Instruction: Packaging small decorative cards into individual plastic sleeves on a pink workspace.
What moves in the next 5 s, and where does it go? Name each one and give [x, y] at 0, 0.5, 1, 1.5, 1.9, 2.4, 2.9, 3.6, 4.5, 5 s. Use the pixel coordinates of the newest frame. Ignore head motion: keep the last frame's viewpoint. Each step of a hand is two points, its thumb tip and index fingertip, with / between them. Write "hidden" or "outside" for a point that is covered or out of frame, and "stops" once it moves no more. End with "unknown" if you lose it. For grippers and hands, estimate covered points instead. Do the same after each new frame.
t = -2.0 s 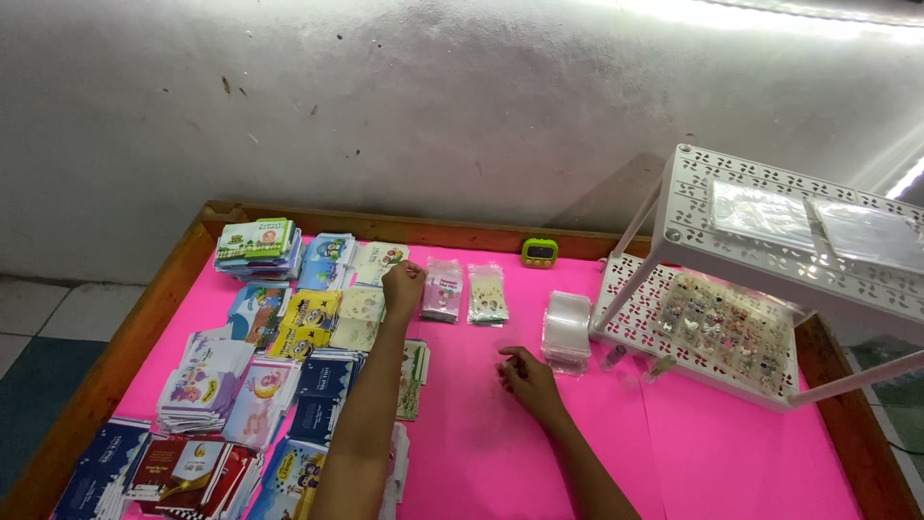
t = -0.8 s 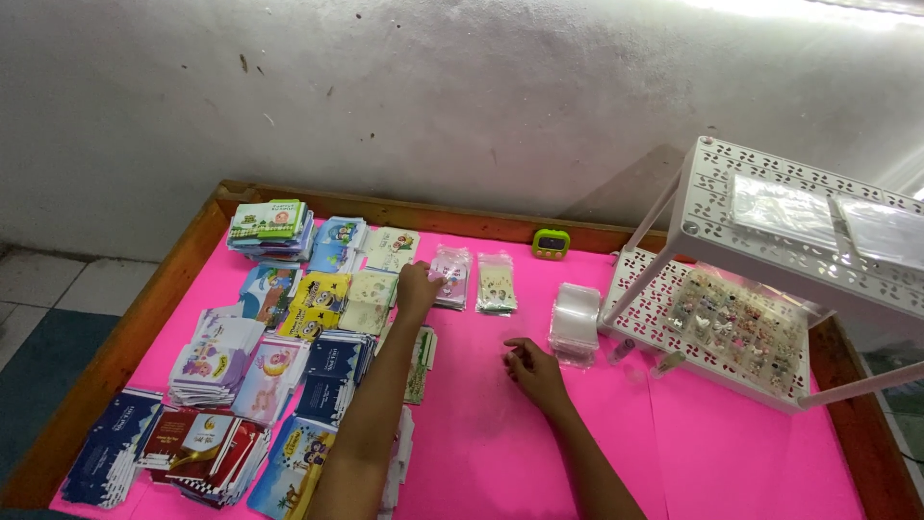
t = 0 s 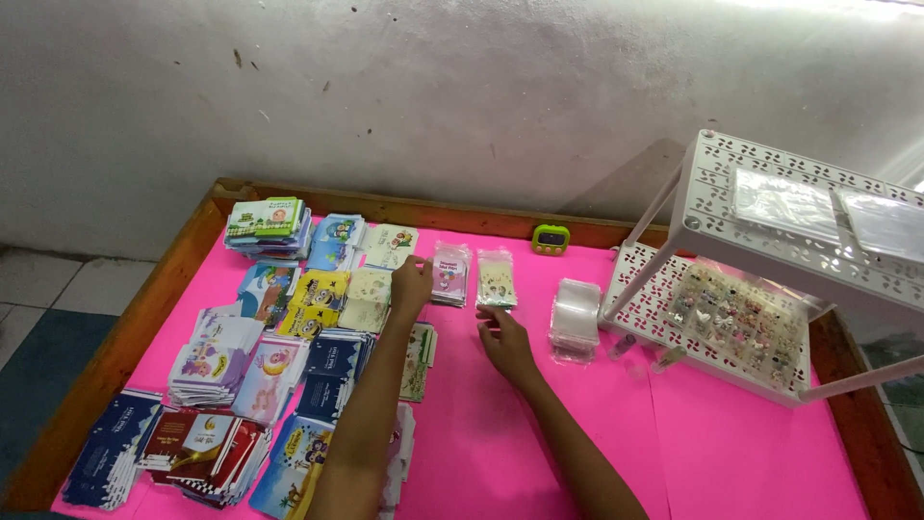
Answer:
pink card with white back: hidden hidden [377, 456] [377, 456] [369, 448] [490, 320] [502, 376] [496, 363] [498, 370] [495, 362]
glue stick: [622, 347] [622, 347] [622, 347] [622, 347] [622, 347] [622, 347] [622, 347] [622, 347] [614, 348] [491, 371]
left hand: [430, 260]/[423, 266] [435, 264]/[435, 264] [420, 253]/[420, 249] [393, 258]/[391, 253] [397, 268]/[395, 263] [415, 280]/[416, 276] [480, 356]/[486, 340] [473, 350]/[474, 322] [469, 360]/[466, 348] [462, 378]/[469, 353]
right hand: [482, 324]/[478, 309] [443, 295]/[449, 273] [437, 305]/[439, 278] [389, 414]/[392, 394] [393, 392]/[393, 390] [517, 324]/[517, 319] [491, 377]/[497, 378] [500, 367]/[503, 357] [601, 344]/[618, 331] [486, 381]/[489, 360]

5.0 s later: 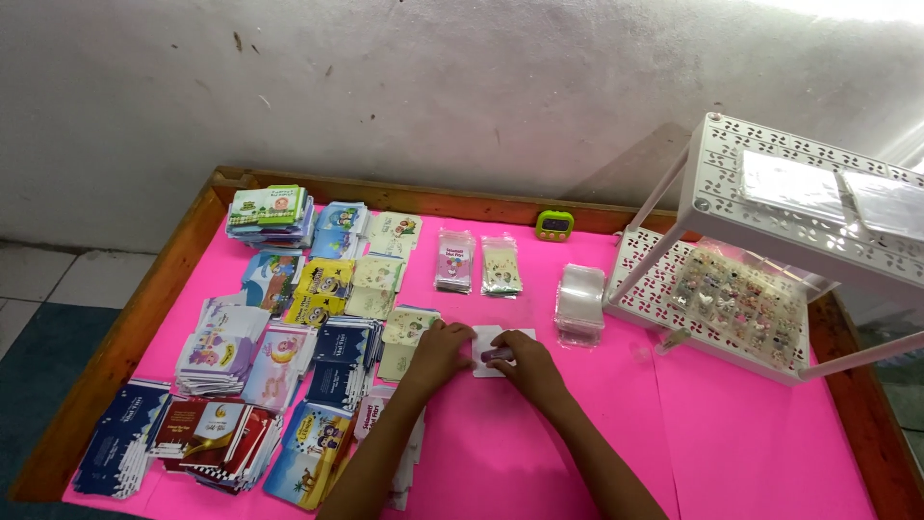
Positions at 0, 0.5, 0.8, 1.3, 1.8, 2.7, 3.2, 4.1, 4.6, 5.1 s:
glue stick: [497, 355] [504, 342] [502, 341] [487, 349] [484, 333] [480, 314] [480, 327] [481, 329] [480, 334] [481, 344]
left hand: [468, 364]/[475, 339] [468, 362]/[472, 346] [469, 363]/[475, 351] [468, 356]/[471, 349] [466, 360]/[464, 349] [474, 380]/[473, 378] [480, 384]/[477, 373] [472, 388]/[471, 376] [479, 397]/[472, 374] [472, 397]/[470, 372]
right hand: [492, 365]/[495, 345] [491, 356]/[494, 336] [493, 354]/[493, 335] [483, 364]/[479, 347] [483, 345]/[477, 330] [477, 327]/[476, 312] [479, 341]/[476, 326] [478, 343]/[476, 327] [477, 347]/[475, 334] [480, 359]/[476, 345]

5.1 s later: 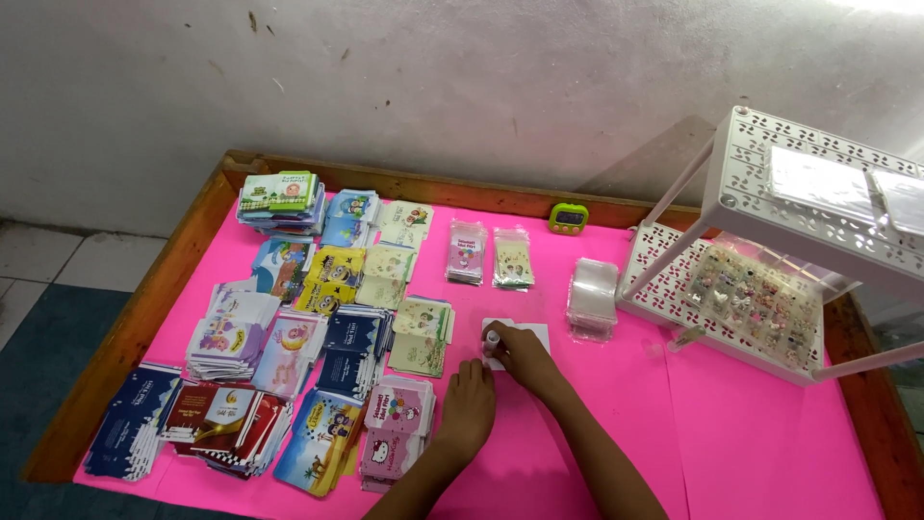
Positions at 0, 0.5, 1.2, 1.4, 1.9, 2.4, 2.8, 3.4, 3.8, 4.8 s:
glue stick: [492, 341] [490, 331] [496, 326] [494, 329] [492, 317] [496, 343] [495, 349] [512, 346] [495, 332] [489, 313]
left hand: [481, 393]/[479, 369] [481, 396]/[482, 371] [482, 397]/[484, 371] [484, 395]/[484, 374] [480, 388]/[485, 367] [466, 357]/[478, 349] [472, 344]/[477, 340] [479, 354]/[478, 338] [475, 354]/[471, 335] [482, 354]/[479, 357]
right hand: [491, 355]/[487, 342] [488, 343]/[486, 330] [492, 339]/[489, 325] [491, 345]/[490, 330] [490, 330]/[490, 317] [497, 356]/[492, 344] [497, 364]/[490, 349] [510, 361]/[503, 346] [491, 348]/[488, 334] [490, 324]/[488, 313]

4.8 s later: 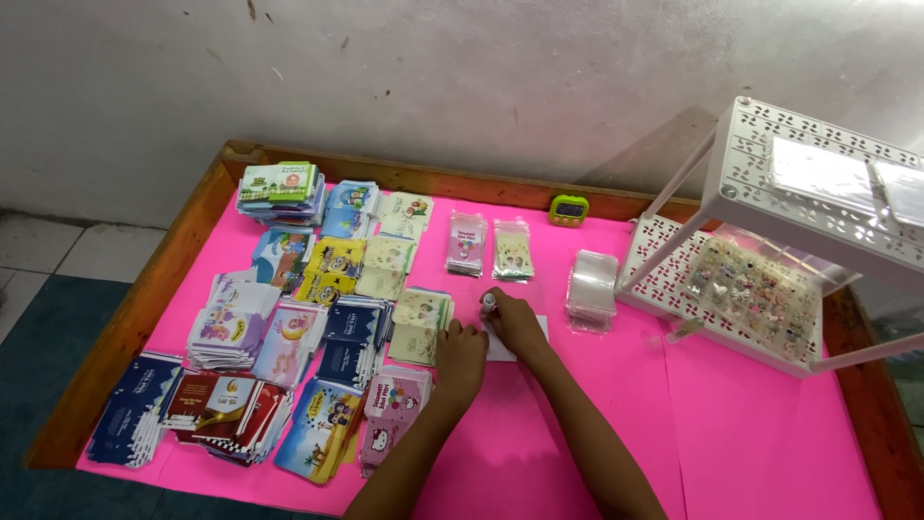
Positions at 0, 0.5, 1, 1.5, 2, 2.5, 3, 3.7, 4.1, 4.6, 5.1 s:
glue stick: [488, 305] [488, 306] [489, 330] [490, 335] [489, 339] [490, 334] [490, 326] [491, 309] [490, 310] [493, 302] [505, 308]
left hand: [481, 346]/[478, 349] [482, 374]/[481, 361] [485, 381]/[483, 357] [487, 384]/[484, 355] [485, 386]/[484, 362] [482, 387]/[483, 360] [484, 386]/[484, 365] [485, 387]/[487, 364] [482, 387]/[485, 365] [482, 388]/[485, 366] [482, 373]/[487, 360]
right hand: [489, 316]/[487, 305] [486, 320]/[486, 307] [487, 344]/[486, 330] [489, 350]/[486, 334] [492, 353]/[488, 337] [492, 349]/[487, 333] [490, 339]/[490, 325] [490, 322]/[492, 308] [490, 324]/[492, 308] [492, 318]/[492, 303] [503, 324]/[504, 310]

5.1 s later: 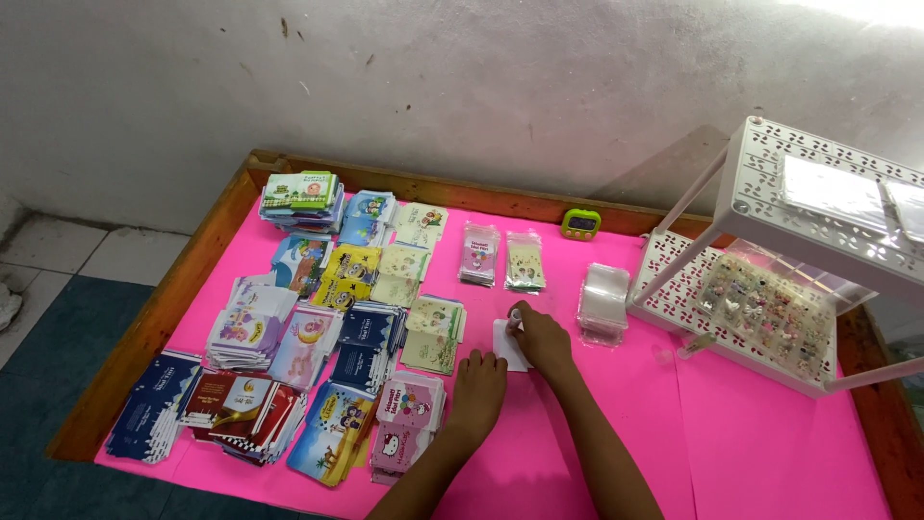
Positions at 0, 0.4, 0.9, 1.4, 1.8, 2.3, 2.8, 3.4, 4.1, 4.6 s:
glue stick: [515, 318] [523, 333] [512, 338] [504, 328] [499, 310] [521, 321] [520, 352] [519, 357] [524, 358] [534, 356]
left hand: [491, 382]/[497, 369] [496, 358]/[495, 347] [486, 359]/[490, 355] [495, 376]/[495, 353] [497, 380]/[494, 352] [499, 367]/[494, 354] [496, 360]/[493, 357] stops
right hand: [513, 333]/[515, 320] [519, 347]/[519, 335] [513, 355]/[512, 340] [501, 344]/[502, 328] [498, 325]/[501, 310] [520, 335]/[520, 321] [520, 364]/[516, 349] [520, 370]/[516, 354] [524, 372]/[519, 355] [539, 372]/[533, 355]

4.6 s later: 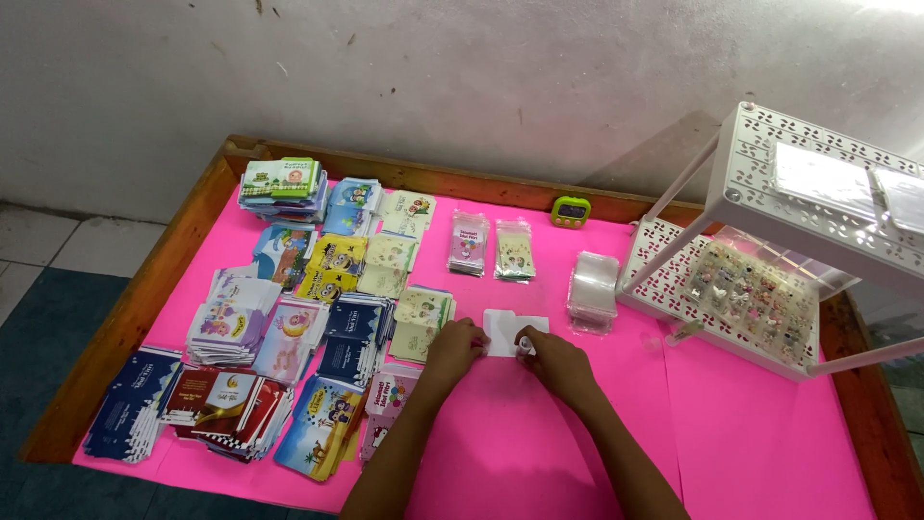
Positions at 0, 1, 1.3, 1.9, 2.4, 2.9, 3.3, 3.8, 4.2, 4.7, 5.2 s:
pink card with white back: [515, 334] [514, 332] [515, 333] [515, 333] [506, 315] stops
glue stick: [524, 345] [497, 346] [493, 344] [490, 344] [508, 345] [511, 341] [525, 322] [522, 321] [517, 322] [518, 327] [511, 328]
left hand: [480, 353]/[485, 347] [476, 349]/[485, 344] [475, 347]/[486, 344] [475, 344]/[485, 341] [489, 350]/[486, 345] [491, 351]/[484, 349] [495, 348]/[499, 351] [490, 356]/[496, 353] [489, 366]/[499, 355] stops
right hand: [529, 361]/[523, 344] [501, 356]/[494, 345] [495, 356]/[488, 344] [492, 356]/[487, 343] [512, 357]/[506, 343] [512, 354]/[508, 338] [526, 339]/[524, 325] [522, 337]/[522, 321] [517, 336]/[515, 322] [512, 339]/[515, 324] [508, 342]/[512, 327]

